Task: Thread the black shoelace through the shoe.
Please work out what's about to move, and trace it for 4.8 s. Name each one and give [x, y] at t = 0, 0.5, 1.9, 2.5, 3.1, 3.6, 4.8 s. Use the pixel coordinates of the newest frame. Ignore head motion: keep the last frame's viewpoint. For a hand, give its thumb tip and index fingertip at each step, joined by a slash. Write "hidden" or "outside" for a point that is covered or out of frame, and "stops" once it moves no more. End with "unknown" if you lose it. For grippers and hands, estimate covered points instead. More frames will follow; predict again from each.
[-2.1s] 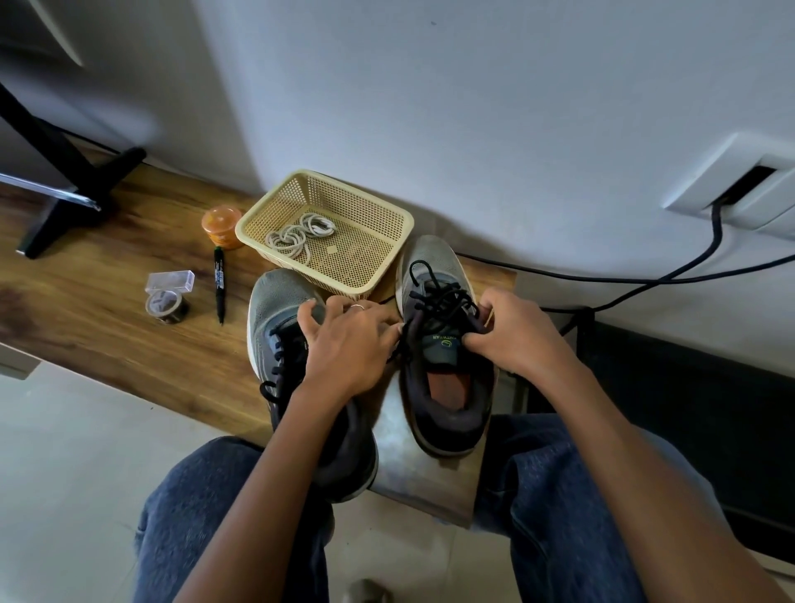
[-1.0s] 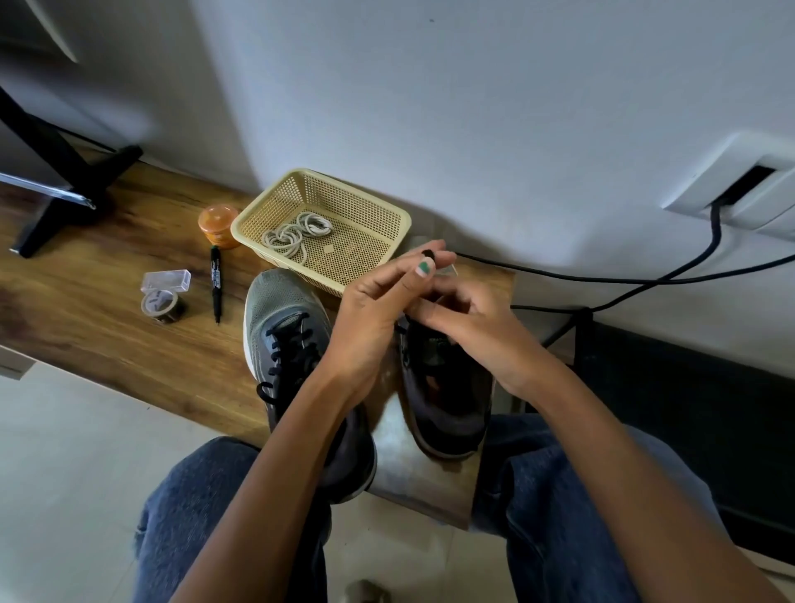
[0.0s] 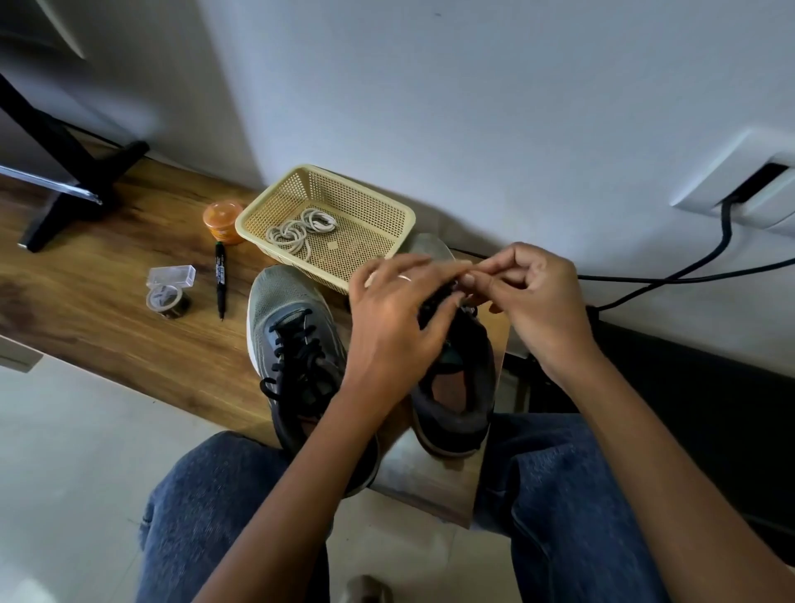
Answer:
left hand: [459, 289]/[459, 250] [454, 307]/[450, 305] [472, 324]/[467, 324] [472, 327]/[466, 330] [467, 322]/[466, 321] [463, 325]/[458, 327] [464, 328]/[465, 301]
right hand: [461, 275]/[473, 276] [460, 339]/[474, 331] [483, 335]/[485, 326] [479, 335]/[482, 327] [483, 324]/[480, 330] [483, 325]/[483, 328] [482, 323]/[483, 324]

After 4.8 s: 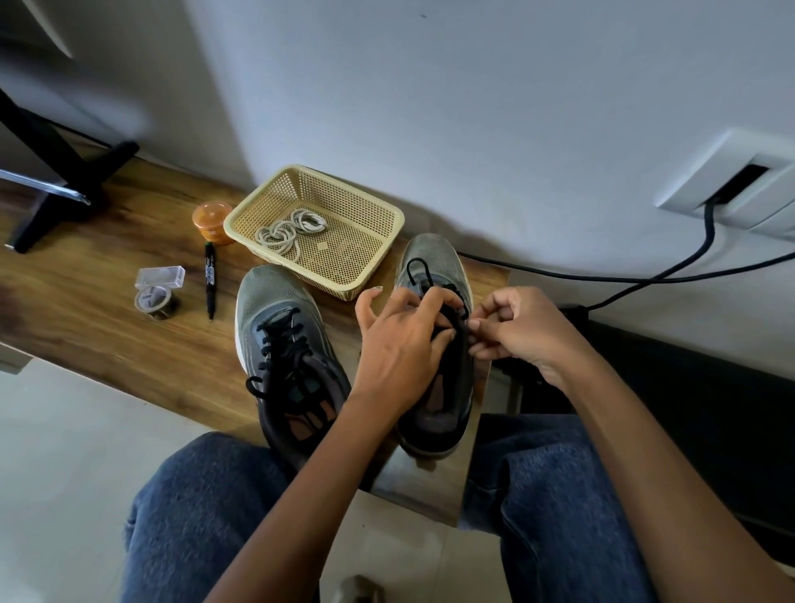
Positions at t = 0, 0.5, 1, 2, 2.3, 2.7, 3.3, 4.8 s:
black shoelace: [437, 288] [443, 293] [459, 290] [434, 303] stops
left hand: [452, 327]/[452, 300] [403, 336]/[378, 275] [408, 333]/[380, 292] [417, 327]/[392, 303] [401, 332]/[396, 287] [400, 333]/[391, 285] [398, 337]/[395, 286] [388, 338]/[391, 283]
right hand: [469, 322]/[470, 323] [505, 296]/[496, 303] [618, 235]/[611, 230] [500, 284]/[485, 277] [450, 282]/[442, 281] [449, 279]/[446, 283] [452, 287]/[452, 290] [466, 298]/[470, 287]

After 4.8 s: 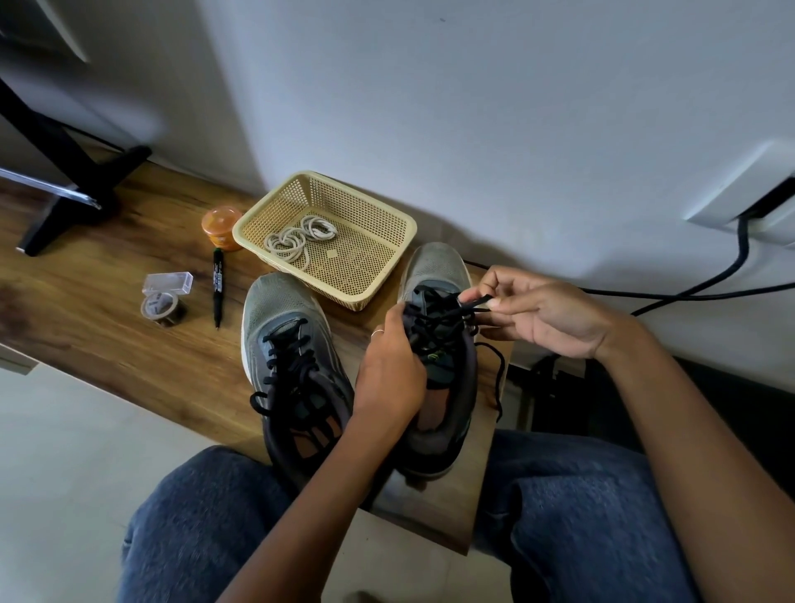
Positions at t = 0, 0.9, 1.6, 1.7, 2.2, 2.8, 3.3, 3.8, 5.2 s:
black shoelace: [447, 318] [443, 319] [443, 319] [443, 319] [418, 336] [418, 325] [436, 315] [436, 318] [430, 312]
left hand: [398, 353]/[402, 295] [398, 350]/[395, 293] [402, 352]/[396, 296] [408, 351]/[396, 298] [406, 355]/[403, 306] [402, 355]/[405, 293] [407, 328]/[428, 313] [398, 300]/[403, 299] [424, 323]/[420, 302]
right hand: [482, 312]/[486, 301] [452, 304]/[461, 313] [470, 301]/[469, 304] [469, 293]/[468, 298] [389, 296]/[407, 303] [397, 294]/[398, 303] [480, 275]/[460, 276] [471, 299]/[430, 289] [448, 284]/[436, 276]

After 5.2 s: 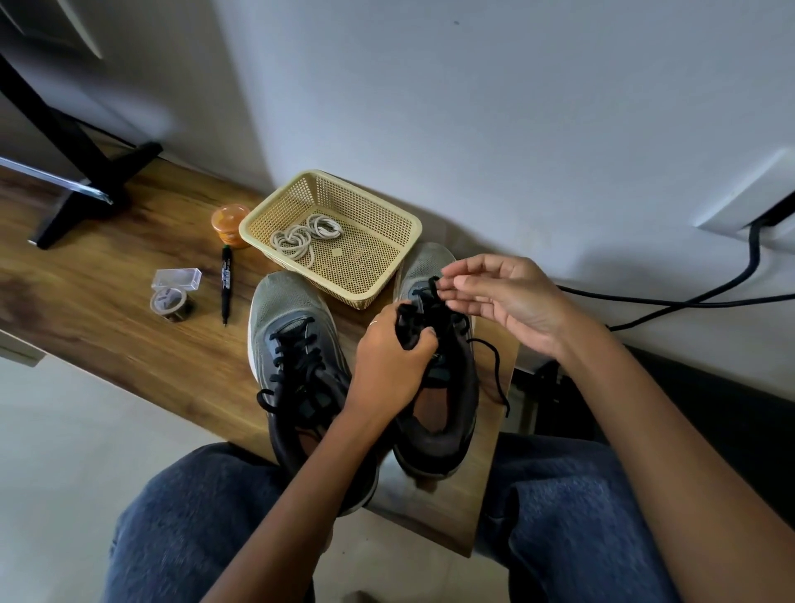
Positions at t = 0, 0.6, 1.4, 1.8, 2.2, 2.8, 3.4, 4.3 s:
left hand: [431, 324]/[427, 303] [434, 326]/[415, 293] [454, 339]/[432, 293] [411, 357]/[422, 292] [412, 344]/[418, 291] [406, 346]/[420, 296] [401, 348]/[425, 299] [410, 345]/[426, 301]
right hand: [455, 285]/[444, 278] [417, 319]/[423, 314] [433, 285]/[434, 298] [447, 271]/[445, 288] [434, 285]/[442, 297] [436, 277]/[451, 293] [430, 281]/[432, 288] [427, 258]/[436, 304]

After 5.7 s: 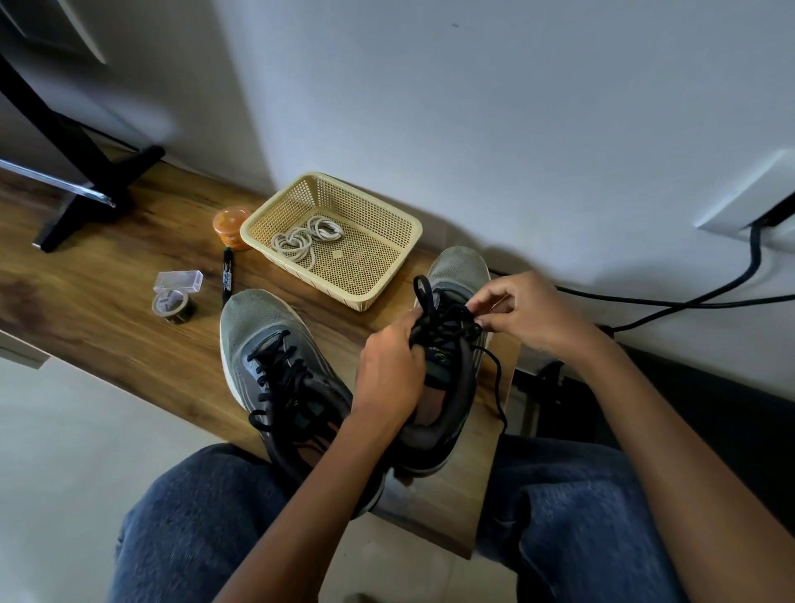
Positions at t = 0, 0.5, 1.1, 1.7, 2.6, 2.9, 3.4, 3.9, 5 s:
left hand: [406, 343]/[422, 320] [401, 347]/[424, 326] [399, 344]/[419, 336] [400, 344]/[421, 328] [395, 348]/[418, 324] [394, 349]/[419, 328] [395, 351]/[421, 314] [389, 352]/[416, 311] [402, 338]/[416, 306]
right hand: [471, 323]/[463, 313] [475, 319]/[473, 321] [455, 305]/[462, 313] [472, 318]/[476, 319] [475, 338]/[486, 341] [478, 304]/[482, 307] [476, 311]/[483, 314] [478, 327]/[480, 332] [474, 316]/[474, 313]

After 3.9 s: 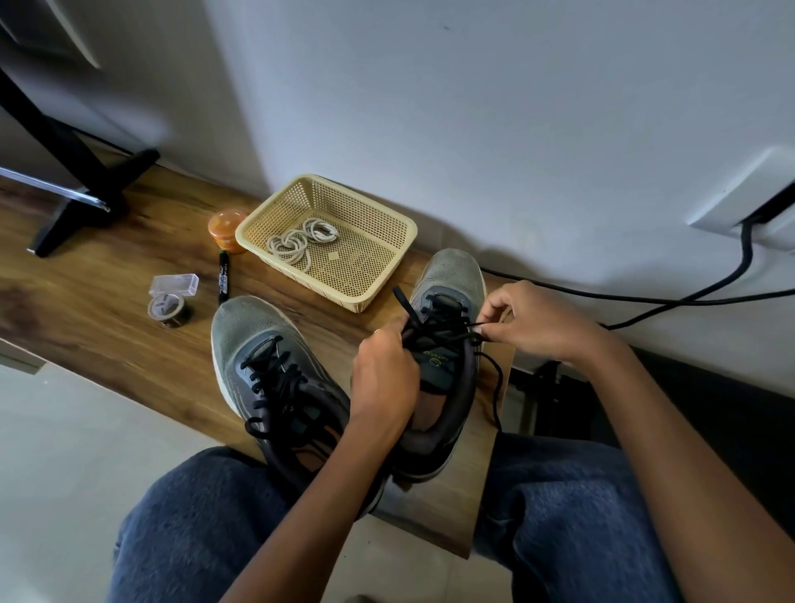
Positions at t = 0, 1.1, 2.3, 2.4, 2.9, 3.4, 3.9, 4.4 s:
black shoelace: [440, 327] [435, 321] [435, 316] [441, 315] [452, 314] [443, 313] [437, 313] [420, 318]
left hand: [385, 352]/[411, 312] [398, 339]/[411, 307] [406, 334]/[406, 311] [416, 336]/[409, 306] [429, 311]/[428, 311] [415, 308]/[414, 311] [408, 310]/[417, 316] [402, 346]/[407, 301]
right hand: [473, 327]/[475, 332] [469, 316]/[469, 313] [450, 275]/[452, 281] [455, 275]/[456, 276] [478, 281]/[473, 267] [489, 287]/[477, 295] [449, 269]/[457, 295] [414, 308]/[420, 308]

